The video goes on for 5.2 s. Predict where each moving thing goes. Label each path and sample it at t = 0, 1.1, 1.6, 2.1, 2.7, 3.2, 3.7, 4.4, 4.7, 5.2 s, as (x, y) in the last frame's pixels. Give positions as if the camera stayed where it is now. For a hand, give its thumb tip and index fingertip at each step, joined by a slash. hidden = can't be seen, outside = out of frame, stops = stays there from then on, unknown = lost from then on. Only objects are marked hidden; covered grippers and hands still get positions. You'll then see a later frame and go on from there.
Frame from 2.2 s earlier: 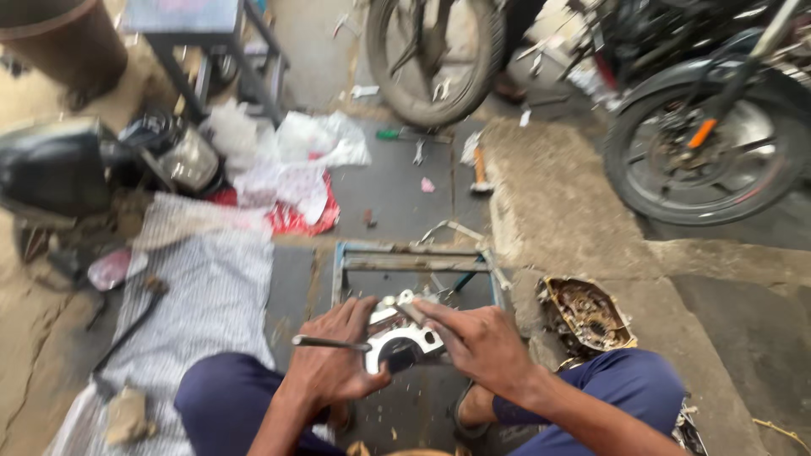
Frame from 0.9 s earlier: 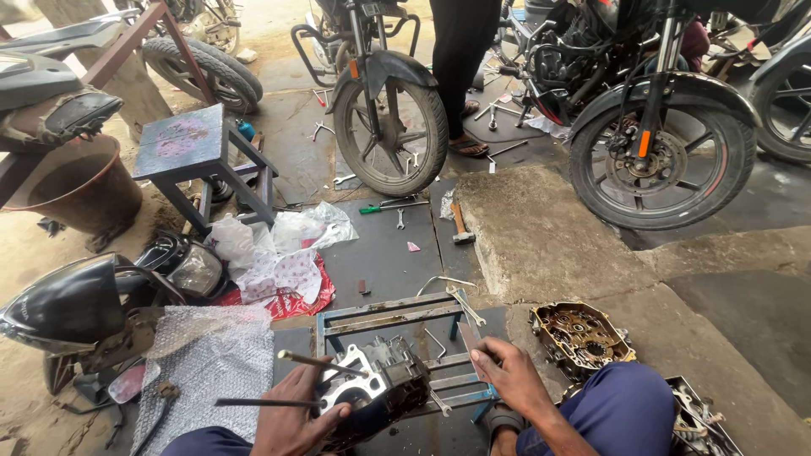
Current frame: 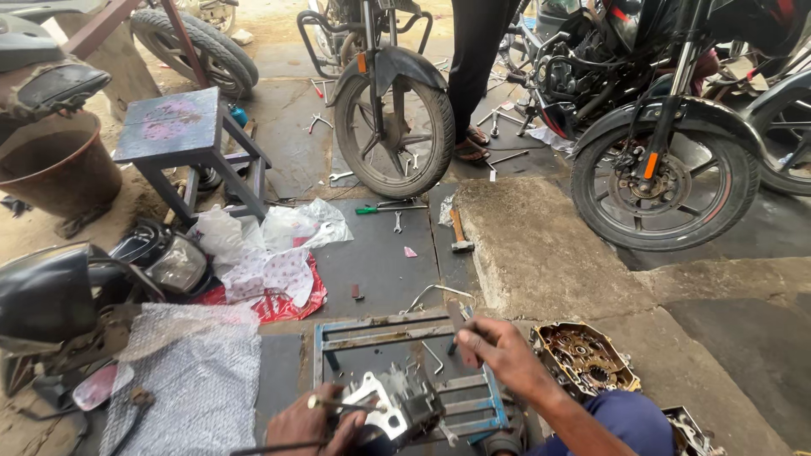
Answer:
silver engine crankcase half with two long studs: (390, 405) (394, 419) (399, 438) (403, 438) (401, 435) (405, 438) (405, 439) (399, 432) stops
flat steel scraper blade: (460, 328) (470, 351) (488, 365) (498, 373) (413, 385) (410, 392) (401, 393) (396, 381) (400, 376) (403, 371)
left hand: (364, 412)/(343, 390) (365, 419)/(349, 393) (365, 414)/(352, 408) (365, 420)/(359, 400) (369, 434)/(361, 421) (372, 440)/(363, 415) (371, 434)/(364, 421) (367, 424)/(356, 419) (367, 414)/(353, 412) (378, 414)/(354, 412)
right hand: (464, 339)/(463, 351) (471, 357)/(475, 365) (486, 367)/(485, 358) (496, 380)/(494, 341) (435, 401)/(408, 365) (424, 407)/(398, 380) (427, 405)/(396, 379) (428, 388)/(395, 367) (427, 388)/(397, 365) (429, 380)/(405, 362)

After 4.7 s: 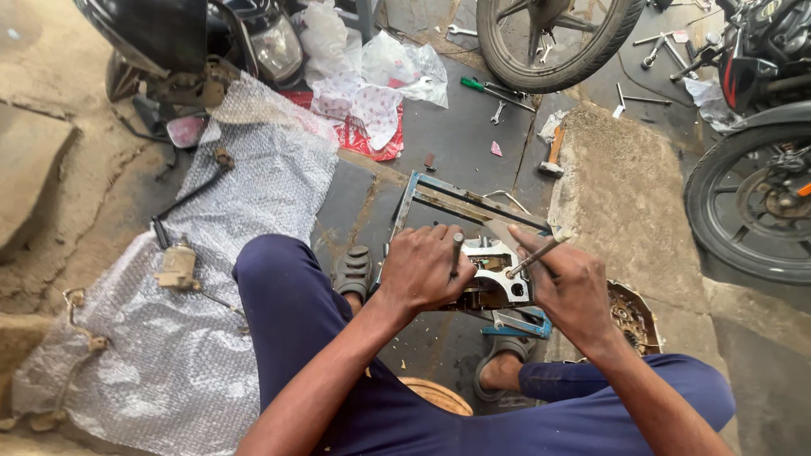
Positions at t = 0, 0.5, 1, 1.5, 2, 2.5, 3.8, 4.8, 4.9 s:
flat steel scraper blade: (507, 238) (504, 237) (504, 234) (505, 241) (504, 232) (513, 247) (506, 248) (504, 263) (506, 257)
right hand: (525, 259)/(511, 229) (524, 255)/(511, 231) (526, 253)/(512, 230) (525, 251)/(509, 231) (523, 247)/(509, 222) (533, 259)/(516, 229) (524, 270)/(511, 235) (517, 281)/(512, 248) (520, 279)/(513, 246)

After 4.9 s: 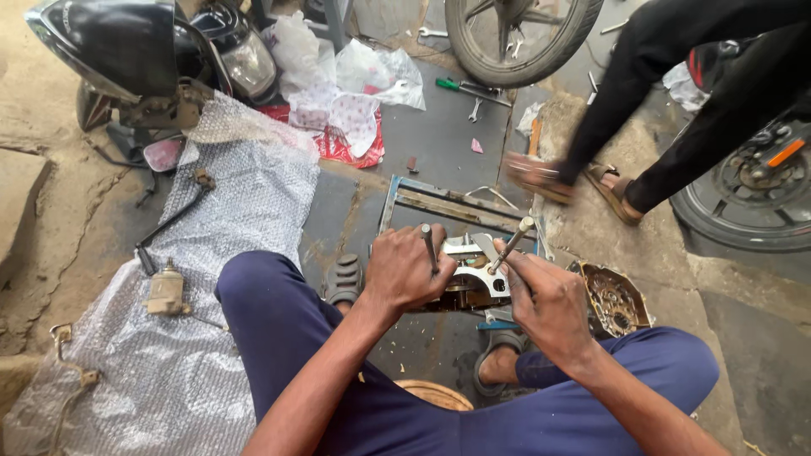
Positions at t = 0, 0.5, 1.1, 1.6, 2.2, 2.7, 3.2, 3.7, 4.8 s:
flat steel scraper blade: (490, 250) (488, 252) (484, 252) (488, 254) (490, 253) (488, 246) (502, 310) (467, 338) (528, 284)
right hand: (504, 269)/(496, 239) (504, 267)/(494, 237) (505, 265)/(491, 238) (502, 269)/(489, 239) (505, 269)/(494, 239) (511, 268)/(496, 242) (515, 326)/(516, 282) (500, 346)/(488, 322) (538, 313)/(529, 279)

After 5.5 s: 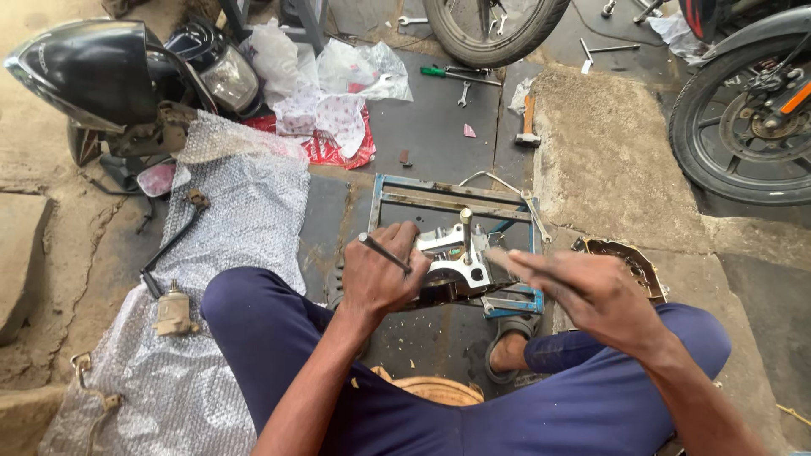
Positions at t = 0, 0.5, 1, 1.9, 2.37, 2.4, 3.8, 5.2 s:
silver engine crankcase half with two long studs: (449, 266) (448, 266) (451, 267) (451, 266) (450, 261) (450, 261) (462, 257) (466, 258)
flat steel scraper blade: (506, 261) (502, 260) (523, 251) (511, 249) (457, 244) (455, 245) (479, 237) (479, 232)
left hand: (414, 249)/(408, 244) (417, 248)/(410, 244) (416, 249)/(408, 244) (417, 246)/(407, 245) (458, 291)/(411, 249) (458, 298)/(410, 253) (466, 262)/(430, 236) (469, 263)/(437, 230)
right hand: (530, 285)/(512, 248) (527, 279)/(510, 248) (537, 260)/(528, 228) (530, 273)/(515, 238) (490, 247)/(467, 231) (491, 246)/(464, 230) (513, 239)/(481, 228) (511, 248)/(486, 227)

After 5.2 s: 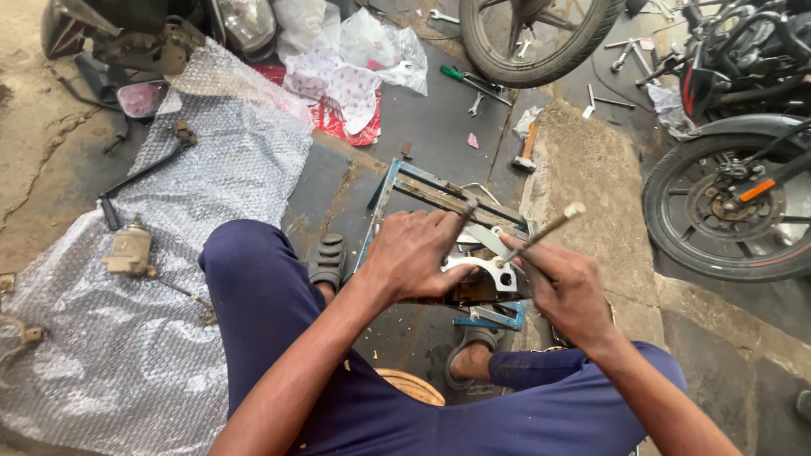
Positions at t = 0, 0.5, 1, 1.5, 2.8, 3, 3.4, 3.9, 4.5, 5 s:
silver engine crankcase half with two long studs: (476, 263) (478, 265) (459, 277) (470, 272) (576, 285) (561, 280) (533, 287) (514, 287) stops
flat steel scraper blade: (492, 241) (497, 239) (538, 262) (591, 204) (775, 212) (678, 192) (705, 183) (551, 307) (541, 310) (538, 313)
left hand: (479, 270)/(451, 229) (484, 274)/(466, 224) (451, 276)/(433, 231) (477, 265)/(474, 216) (546, 312)/(539, 196) (540, 338)/(518, 253) (511, 328)/(492, 267) (505, 328)/(497, 277) stops
right hand: (519, 264)/(501, 237) (518, 263)/(504, 235) (552, 290)/(560, 246) (581, 248)/(552, 246) (750, 247)/(705, 246) (669, 233)/(645, 226) (664, 232)/(634, 232) (563, 329)/(562, 297) (560, 323)/(546, 293) (566, 328)/(546, 297)

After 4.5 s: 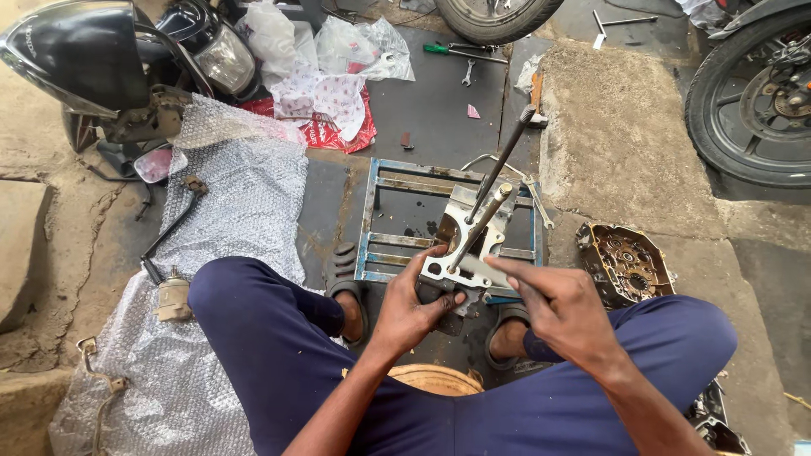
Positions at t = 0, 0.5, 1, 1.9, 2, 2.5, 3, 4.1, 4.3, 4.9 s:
flat steel scraper blade: (489, 271) (487, 275) (486, 269) (494, 249) (493, 254) (490, 252) (493, 237) (491, 248) (481, 272) (477, 253)
right hand: (512, 280)/(490, 254) (520, 284)/(490, 257) (518, 282)/(488, 257) (511, 261)/(495, 231) (510, 262)/(494, 236) (515, 261)/(492, 234) (520, 259)/(497, 235) (509, 272)/(482, 244) (505, 276)/(478, 251) (494, 271)/(469, 238)

